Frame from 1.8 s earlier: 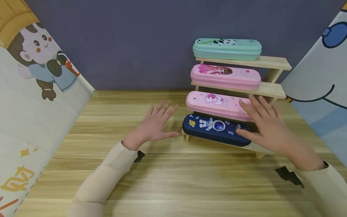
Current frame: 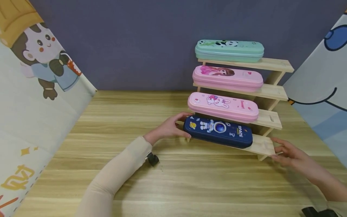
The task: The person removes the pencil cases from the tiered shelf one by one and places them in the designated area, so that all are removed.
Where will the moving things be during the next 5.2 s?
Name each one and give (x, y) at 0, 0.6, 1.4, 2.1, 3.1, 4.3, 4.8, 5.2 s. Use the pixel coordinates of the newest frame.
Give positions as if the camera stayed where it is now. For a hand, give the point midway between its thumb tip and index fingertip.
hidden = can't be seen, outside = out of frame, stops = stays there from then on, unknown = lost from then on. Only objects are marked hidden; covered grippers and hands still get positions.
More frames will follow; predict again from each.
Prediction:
navy astronaut pencil case: (218, 130) (205, 131) (162, 124) (134, 114) (106, 101) (97, 104) stops
left hand: (193, 125) (180, 128) (138, 127) (111, 125) (93, 117) (89, 116) stops

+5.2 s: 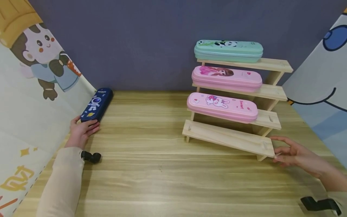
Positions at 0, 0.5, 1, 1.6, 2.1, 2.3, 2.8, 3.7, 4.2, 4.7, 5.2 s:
pink bunny pencil case: (222, 106) (222, 106) (222, 106) (222, 106) (222, 106) (222, 106) (222, 106) (222, 108) (219, 109) (208, 109) (195, 110)
left hand: (89, 119) (81, 117) (79, 106) (119, 94) (154, 95) (166, 98) (186, 99) (197, 100) (194, 103) (183, 105) (170, 108)

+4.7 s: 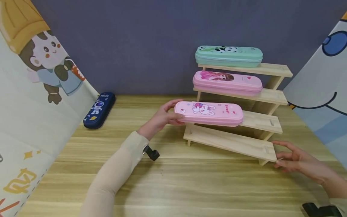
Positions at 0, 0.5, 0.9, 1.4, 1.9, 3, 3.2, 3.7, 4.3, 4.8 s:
pink bunny pencil case: (209, 113) (196, 113) (182, 113) (164, 110) (144, 103) (118, 109) stops
left hand: (184, 109) (172, 111) (159, 114) (141, 115) (126, 114) (108, 118) (108, 119) (108, 120) (106, 122) (101, 114)

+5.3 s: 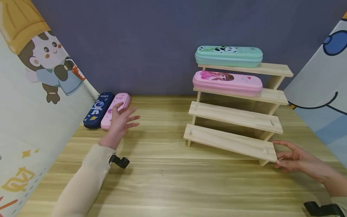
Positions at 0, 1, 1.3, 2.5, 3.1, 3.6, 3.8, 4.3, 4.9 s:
pink princess pencil case: (228, 83) (228, 83) (228, 83) (226, 86) (213, 86) (195, 92) (185, 94) (163, 96) (149, 108)
left hand: (129, 105) (181, 81) (193, 78) (202, 81) (191, 87) (171, 96) (162, 99) (143, 106) (134, 117)

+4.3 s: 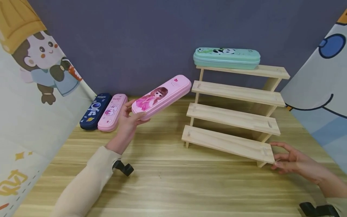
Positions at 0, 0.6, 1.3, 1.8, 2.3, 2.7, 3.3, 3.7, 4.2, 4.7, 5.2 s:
pink princess pencil case: (162, 97) (147, 109) (134, 112) (130, 113) stops
left hand: (141, 107) (132, 118) (124, 122) (122, 122) (121, 123) (121, 124) (118, 125) (112, 117) (128, 99) (153, 81) (177, 60)

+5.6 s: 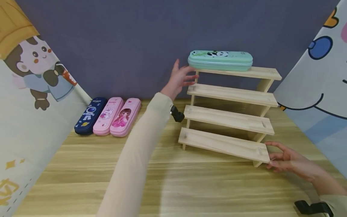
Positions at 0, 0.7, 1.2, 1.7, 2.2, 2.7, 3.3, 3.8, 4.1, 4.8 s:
mint green panda pencil case: (220, 60) (222, 62) (225, 66) (225, 67) (222, 70) (209, 74) (187, 78) (165, 84) (156, 90) (147, 108)
left hand: (187, 61) (190, 62) (202, 65) (206, 65) (203, 71) (193, 81) (173, 91) (154, 100) (147, 106) (141, 119)

